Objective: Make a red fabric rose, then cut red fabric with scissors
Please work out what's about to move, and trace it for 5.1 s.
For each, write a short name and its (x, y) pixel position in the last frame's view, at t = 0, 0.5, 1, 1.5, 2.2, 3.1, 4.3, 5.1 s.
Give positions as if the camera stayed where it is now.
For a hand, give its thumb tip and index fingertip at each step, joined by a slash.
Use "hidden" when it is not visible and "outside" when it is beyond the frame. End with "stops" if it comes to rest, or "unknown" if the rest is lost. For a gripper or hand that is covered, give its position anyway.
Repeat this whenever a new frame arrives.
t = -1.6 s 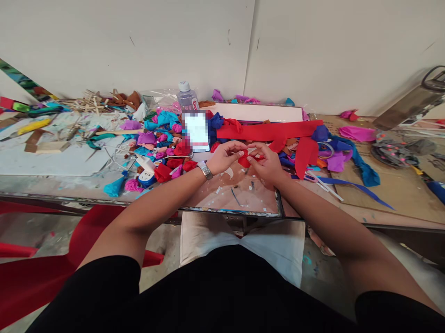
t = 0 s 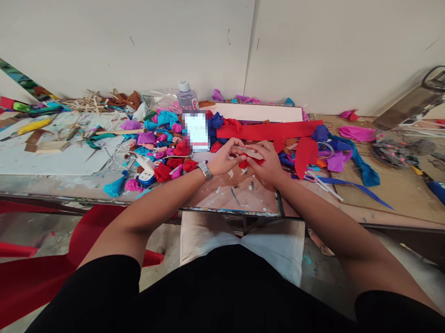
red fabric rose: (248, 161) (246, 162) (250, 153) (249, 152) (251, 159) (247, 162) stops
left hand: (249, 159)/(242, 150) (248, 159)/(244, 147) (244, 147)/(238, 153) (243, 145)/(239, 153) (248, 158)/(245, 151) stops

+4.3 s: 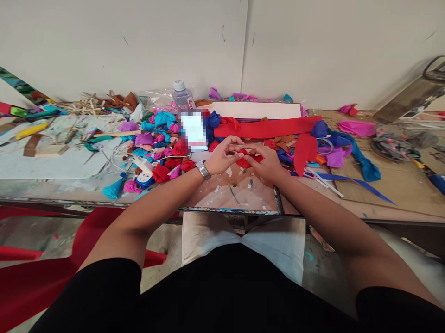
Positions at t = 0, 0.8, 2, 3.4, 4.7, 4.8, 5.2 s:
right hand: (243, 157)/(241, 148) (240, 159)/(245, 153) (243, 157)/(247, 156) (247, 153)/(248, 147) (243, 158)/(236, 152) (242, 158)/(237, 152) (242, 157)/(246, 157)

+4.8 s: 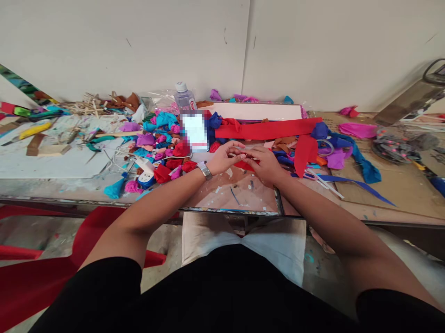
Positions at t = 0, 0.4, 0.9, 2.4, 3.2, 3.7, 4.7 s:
left hand: (248, 157)/(244, 149) (246, 154)/(242, 151) (244, 151)/(241, 150) (247, 157)/(247, 153) (246, 155)/(246, 151) (246, 156)/(249, 143) (245, 160)/(252, 138)
right hand: (243, 159)/(238, 153) (243, 158)/(247, 158) (244, 157)/(247, 158) (246, 155)/(250, 158) (247, 154)/(249, 154) (245, 156)/(248, 156) (244, 158)/(243, 152)

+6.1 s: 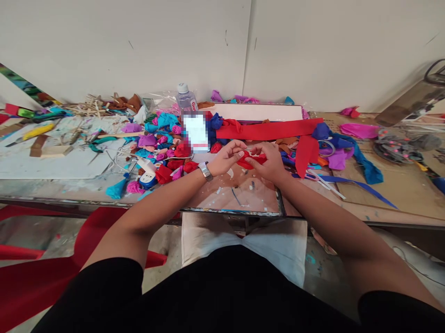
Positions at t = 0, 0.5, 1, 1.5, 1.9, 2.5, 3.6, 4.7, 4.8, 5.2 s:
red fabric rose: (248, 161) (250, 155) (249, 153) (249, 153) (249, 151) (249, 162) (249, 161) (249, 160) (249, 160) (246, 156)
right hand: (245, 159)/(249, 153) (249, 154)/(253, 149) (248, 155)/(253, 149) (249, 154)/(253, 149) (252, 152)/(255, 147) (243, 162)/(244, 155) (247, 156)/(249, 158) stops

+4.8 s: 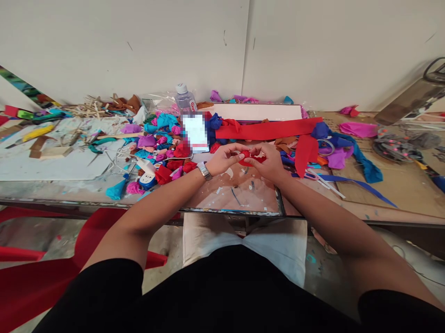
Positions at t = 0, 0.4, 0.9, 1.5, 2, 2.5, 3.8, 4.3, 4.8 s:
left hand: (246, 157)/(250, 151) (244, 153)/(249, 150) (245, 154)/(242, 152) (250, 166)/(249, 157) (245, 157)/(251, 150) (244, 155)/(248, 150) (245, 158)/(247, 154) stops
right hand: (244, 159)/(251, 155) (246, 157)/(250, 157) (246, 160)/(242, 150) (248, 155)/(251, 152) (245, 161)/(251, 156) (245, 159)/(251, 157) (246, 158)/(250, 159) (246, 158)/(249, 156) (245, 162)/(242, 157)

